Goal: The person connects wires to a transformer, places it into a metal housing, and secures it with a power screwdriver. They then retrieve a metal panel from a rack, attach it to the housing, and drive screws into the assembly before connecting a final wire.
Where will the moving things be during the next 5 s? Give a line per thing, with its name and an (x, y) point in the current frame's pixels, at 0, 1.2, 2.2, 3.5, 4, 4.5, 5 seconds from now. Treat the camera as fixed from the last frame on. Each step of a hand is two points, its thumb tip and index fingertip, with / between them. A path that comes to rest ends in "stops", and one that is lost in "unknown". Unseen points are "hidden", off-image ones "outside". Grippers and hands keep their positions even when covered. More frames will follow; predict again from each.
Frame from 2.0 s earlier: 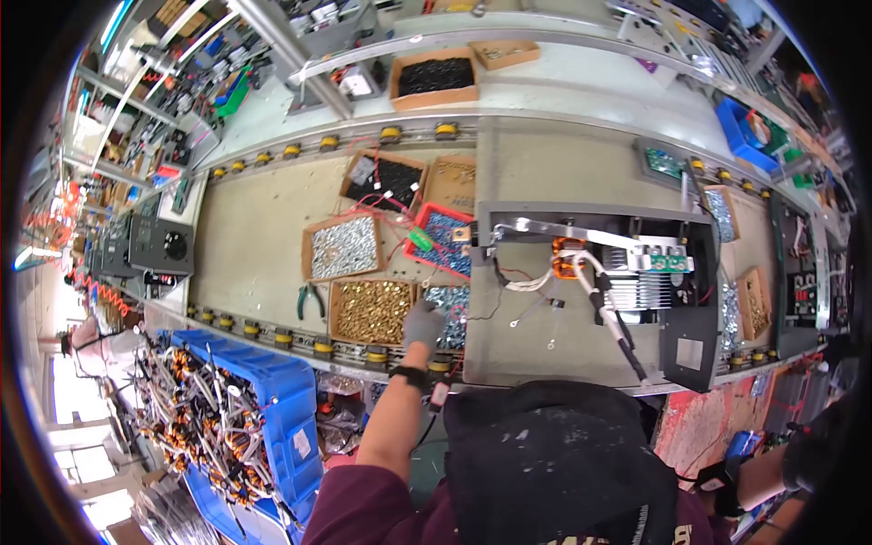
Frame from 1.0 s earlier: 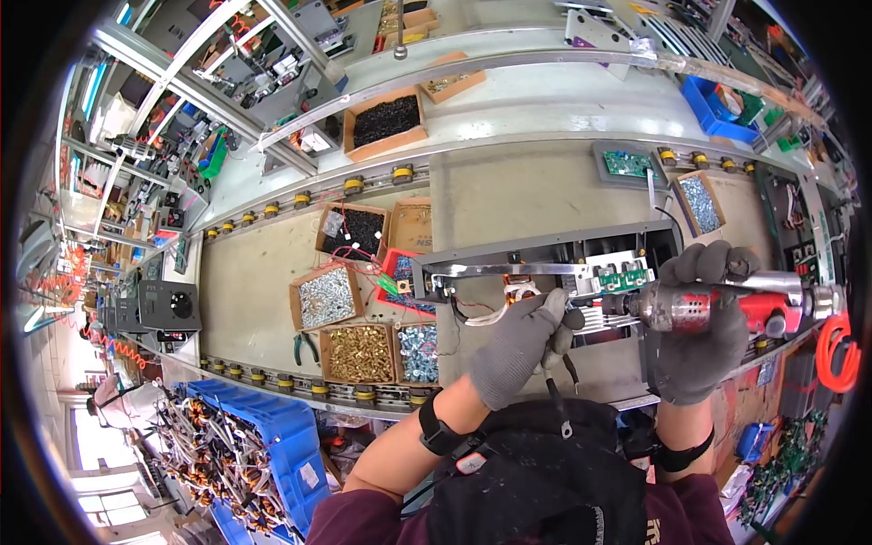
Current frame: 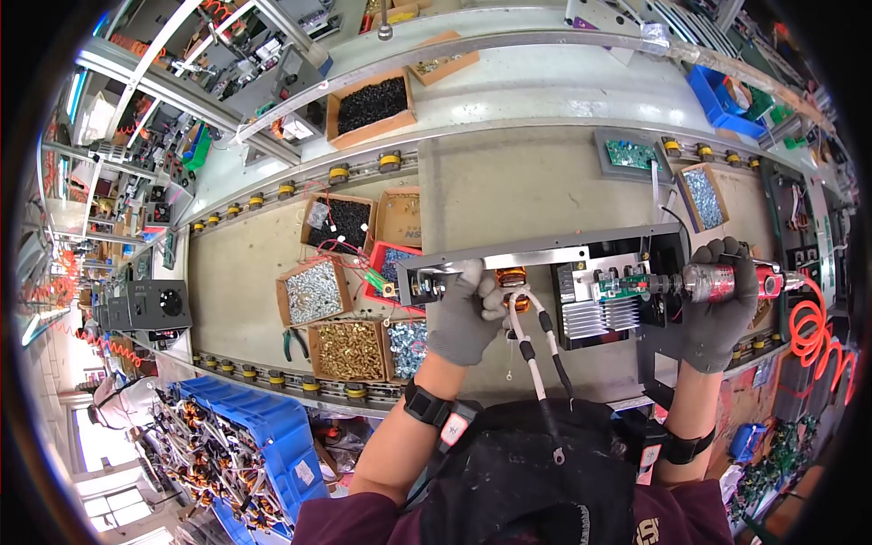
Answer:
red pneumatic screwdriver: (722, 282) (642, 271) (660, 434) (720, 431) (714, 424) (696, 378) (687, 378)
flat silver busbar: (518, 259) (511, 291) stops
short white cable with black sleeve: (556, 354) (556, 354) (556, 354) hidden hidden (558, 374) (563, 371)
left hand: (474, 263)/(477, 278) (489, 292)/(491, 308) (519, 303)/(539, 325) (602, 331)/(594, 362) (609, 316)/(601, 349) (551, 371)/(567, 346) (546, 353)/(558, 346)
right hand: (748, 260)/(733, 241) (592, 264)/(607, 245) (635, 455)/(693, 380) (727, 440)/(747, 391) (715, 409)/(729, 390) (711, 365)/(707, 342) (703, 362)/(694, 344)

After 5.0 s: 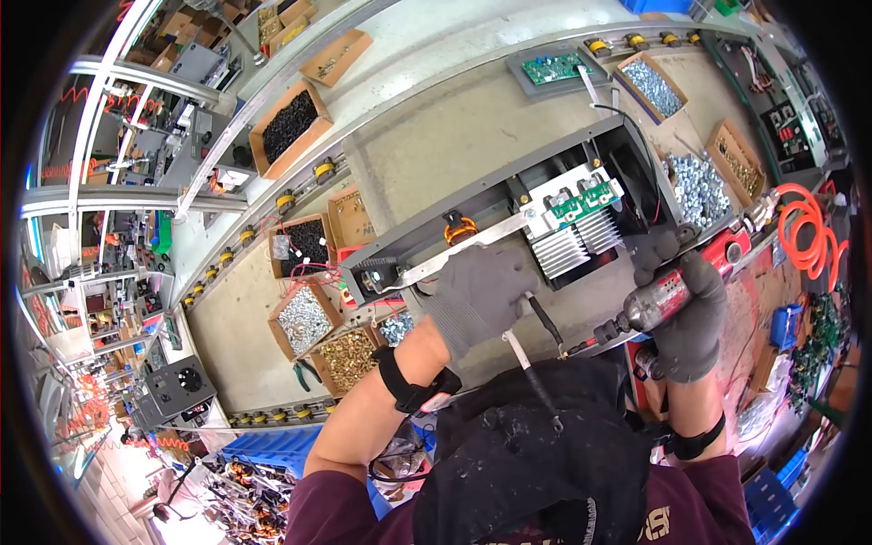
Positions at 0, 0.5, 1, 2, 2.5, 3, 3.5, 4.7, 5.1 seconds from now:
red pneumatic screwdriver: (681, 283) (676, 183) (654, 176) (688, 418) (662, 495) (789, 390) (773, 285) (686, 159) (697, 140)
short white cable with black sleeve: (542, 316) (552, 248) (560, 233) hidden hidden (551, 281) hidden hidden hidden
long white cable with black sleeve: (530, 371) (530, 371) (530, 371) (530, 371) (530, 371) (503, 316) (569, 232) hidden (522, 276)
left hand: (515, 303)/(525, 292) (537, 267)/(524, 263) (541, 273)/(547, 254) (531, 251)/(558, 282) (552, 269)/(578, 308) (578, 355)/(574, 333) (548, 235)/(573, 250) (565, 266)/(573, 232) (400, 338)/(391, 326)
right hand: (694, 259)/(676, 239) (634, 181)/(646, 136) (595, 180)/(610, 138) (651, 433)/(716, 350) (606, 502)/(684, 470) (821, 404)/(828, 341) (778, 272)/(796, 205) (635, 158)/(645, 125) (666, 130)/(660, 102)

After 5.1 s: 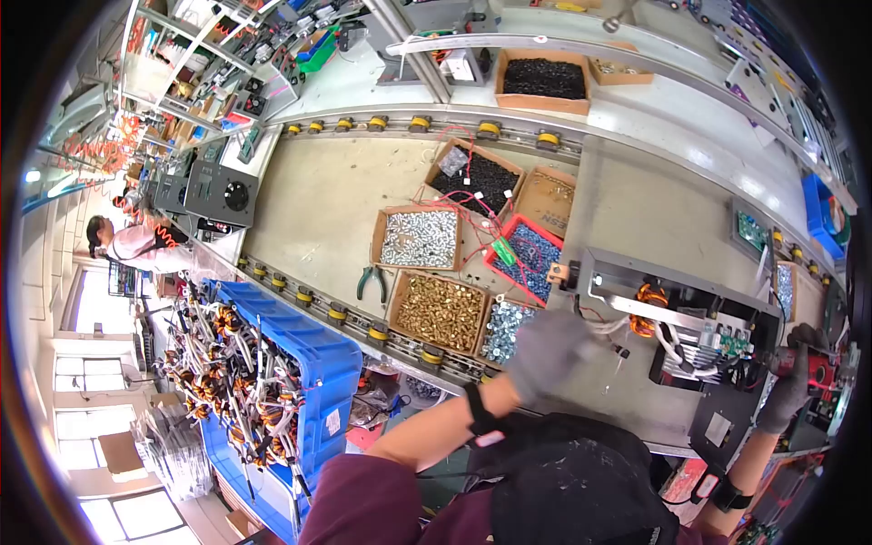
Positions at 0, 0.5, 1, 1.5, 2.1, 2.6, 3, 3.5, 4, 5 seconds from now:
red pneumatic screwdriver: (807, 368) (805, 372) (802, 406) (719, 483) (719, 421) (742, 423) (748, 433) (754, 433) (748, 416) (719, 343)
left hand: (584, 348)/(588, 334) (545, 205)/(544, 201) (538, 227)/(536, 230) (620, 378)/(610, 399) (570, 351)/(571, 387) (518, 326)/(526, 349) (531, 330)/(527, 345) (474, 305)/(478, 301) (543, 345)/(553, 315) (609, 340)/(612, 351)
right hand: (800, 350)/(807, 331) (803, 362)/(803, 346) (805, 379)/(819, 356) (715, 501)/(749, 454) (708, 422)/(733, 398) (769, 426)/(766, 395) (743, 433)/(767, 402) (759, 428)/(777, 400) (751, 411)/(773, 377) (703, 339)/(728, 316)

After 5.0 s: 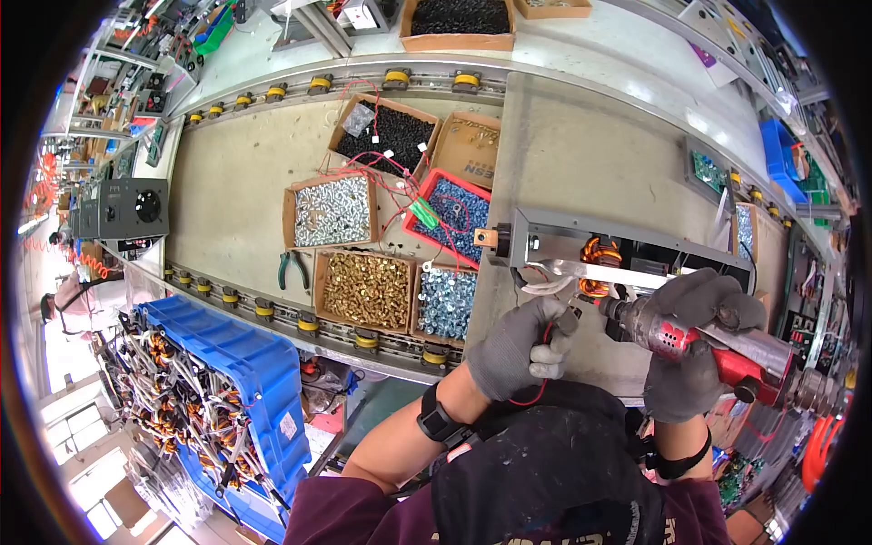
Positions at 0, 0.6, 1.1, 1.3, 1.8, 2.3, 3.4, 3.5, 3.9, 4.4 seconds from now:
red pneumatic screwdriver: (708, 349) (669, 317) (662, 316) (712, 346) (692, 438) hidden hidden hidden hidden hidden
dark metal housing with transformer and heatsink: (638, 262) (638, 262) (638, 262) (638, 262) (638, 262) (654, 288) (662, 285) (664, 270) stops
pneumatic wrench with long socket extension: hidden hidden hidden hidden outside outside (758, 272) (717, 283) (680, 281) (677, 279)
thin red wire with white connector: (541, 375) (556, 354) (555, 352) (547, 344) (542, 322) stops
left hand: (558, 316)/(563, 330) (570, 289)/(571, 299) (564, 284)/(572, 293) (569, 284)/(581, 302) (452, 248)/(450, 238) (535, 263)/(514, 193) (531, 269)/(524, 199) (529, 266)/(526, 194) (523, 263)/(521, 190) (521, 261)/(517, 188)
right hand: (689, 348)/(718, 308) (623, 306)/(662, 277) (602, 298)/(636, 284) (680, 325)/(714, 299) (679, 435)/(693, 432) (778, 420)/(790, 406) (832, 275)/(829, 251) (788, 278)/(782, 263) (746, 271)/(738, 269) (744, 270)/(737, 270)

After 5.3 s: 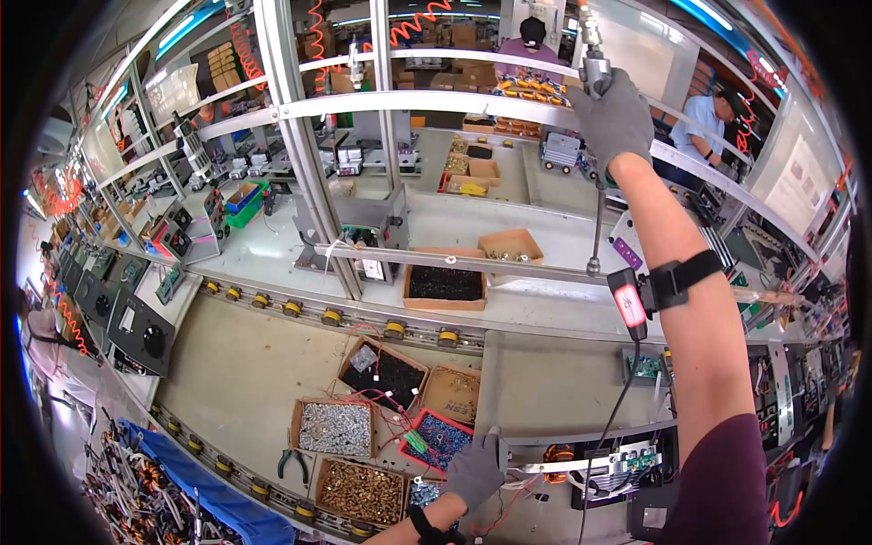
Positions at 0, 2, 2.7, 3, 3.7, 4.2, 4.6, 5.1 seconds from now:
pneumatic wrench with long socket extension: (599, 116) hidden hidden hidden hidden (620, 208) stops
silver metal panel with green circuit board: hidden hidden hidden hidden hidden outside (642, 438) (593, 417)
thin black wire: hidden hidden hidden hidden hidden hidden (613, 522) (692, 512)

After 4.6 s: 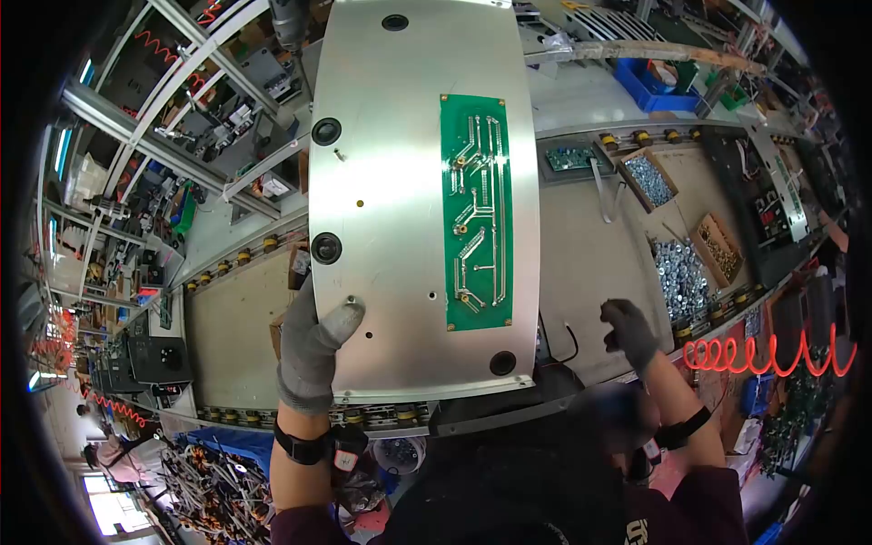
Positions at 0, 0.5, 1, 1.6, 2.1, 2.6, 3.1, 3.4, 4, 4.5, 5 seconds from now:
silver metal panel with green circuit board: (422, 204) (414, 212) (398, 236) (398, 226) (422, 229) (412, 257) (467, 269) (473, 276) (472, 273) (478, 276) (489, 283)
thin black wire: (572, 343) (611, 318) (585, 320) (544, 320) (528, 313) (512, 306) (587, 347) (556, 360) (556, 360) (556, 360) hidden
left hand: (357, 314)/(359, 259) (373, 289)/(368, 263) (369, 309)/(364, 277) (374, 297)/(376, 267) (400, 299)/(399, 273) (410, 328)/(410, 299) (450, 344)/(445, 319) (452, 345)/(446, 321) (450, 354)/(425, 332) (451, 365)/(426, 335) (348, 396)/(346, 389)
right hand: (602, 305)/(599, 308) (607, 239)/(584, 240) (632, 290)/(601, 306) (542, 296)/(524, 282) (533, 289)/(522, 287) (539, 301)/(536, 279) (627, 308)/(624, 312) (543, 268)/(541, 266) (528, 268)/(529, 269) (534, 285)/(539, 273) (584, 283)/(585, 265)

